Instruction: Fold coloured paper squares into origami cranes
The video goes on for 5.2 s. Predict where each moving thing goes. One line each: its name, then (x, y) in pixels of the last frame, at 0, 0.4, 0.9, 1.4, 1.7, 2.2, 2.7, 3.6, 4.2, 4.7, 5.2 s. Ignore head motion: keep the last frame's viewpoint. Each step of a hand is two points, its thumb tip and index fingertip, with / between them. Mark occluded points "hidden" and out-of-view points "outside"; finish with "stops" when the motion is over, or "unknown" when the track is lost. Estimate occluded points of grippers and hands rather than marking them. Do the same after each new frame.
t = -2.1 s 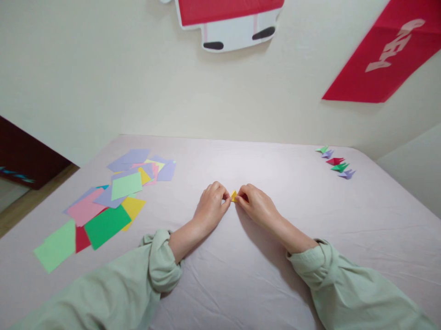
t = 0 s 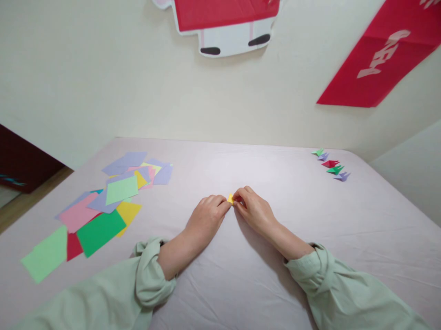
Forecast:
left hand: (228, 211)/(232, 208) (227, 214)/(232, 208) (224, 219)/(229, 211) (224, 210)/(227, 206) (227, 207)/(227, 202) (229, 203)/(229, 203) stops
right hand: (237, 201)/(234, 201) (240, 213)/(232, 208) (236, 223)/(233, 209) (237, 203)/(233, 200) (237, 204)/(234, 205) (239, 200)/(237, 199) (238, 201)/(234, 199) (237, 202)/(234, 202) stops

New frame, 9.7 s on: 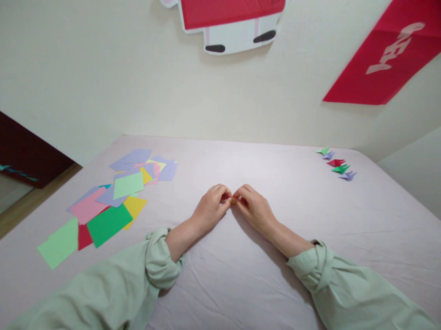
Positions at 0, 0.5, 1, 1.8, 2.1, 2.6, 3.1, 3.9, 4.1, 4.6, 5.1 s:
right hand: (236, 199)/(235, 203) (236, 200)/(234, 203) (236, 199)/(234, 202) (236, 201)/(235, 205) (235, 202)/(234, 206) (234, 201)/(231, 199) (235, 203)/(231, 199) (240, 205)/(229, 196) (242, 201)/(235, 193) (235, 200)/(238, 201) (239, 199)/(236, 200)

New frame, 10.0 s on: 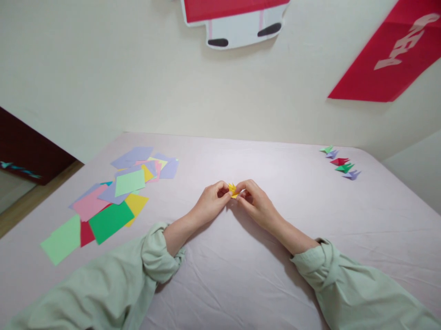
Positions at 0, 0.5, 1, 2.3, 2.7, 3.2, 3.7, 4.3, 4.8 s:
yellow origami crane: (233, 191) (234, 191) (232, 191) (233, 201) stops
left hand: (233, 193)/(233, 196) (234, 196)/(234, 198) (231, 194)/(231, 194) (231, 199)/(235, 199) (230, 203)/(233, 204) (231, 201)/(231, 204) (227, 207)/(232, 205) (227, 214)/(235, 206) (227, 213)/(236, 207)

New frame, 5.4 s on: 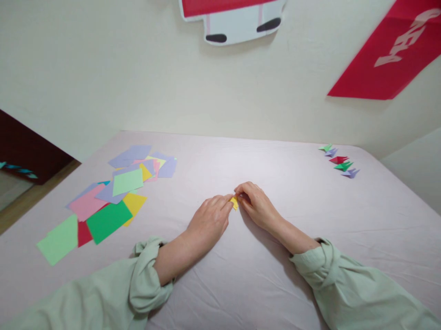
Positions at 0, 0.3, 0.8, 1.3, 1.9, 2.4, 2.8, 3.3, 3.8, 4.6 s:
yellow origami crane: (234, 203) (235, 201) (234, 201) (234, 202) (235, 203) (235, 194) (237, 200) (236, 204) (232, 203) (232, 201)
left hand: (225, 214)/(236, 205) (225, 215)/(235, 203) (225, 213)/(235, 202) (226, 207)/(232, 204) (231, 201)/(232, 202) (234, 195)/(229, 196) (233, 204)/(237, 203) (231, 202)/(239, 200) (226, 205)/(234, 202) (228, 202)/(231, 202)

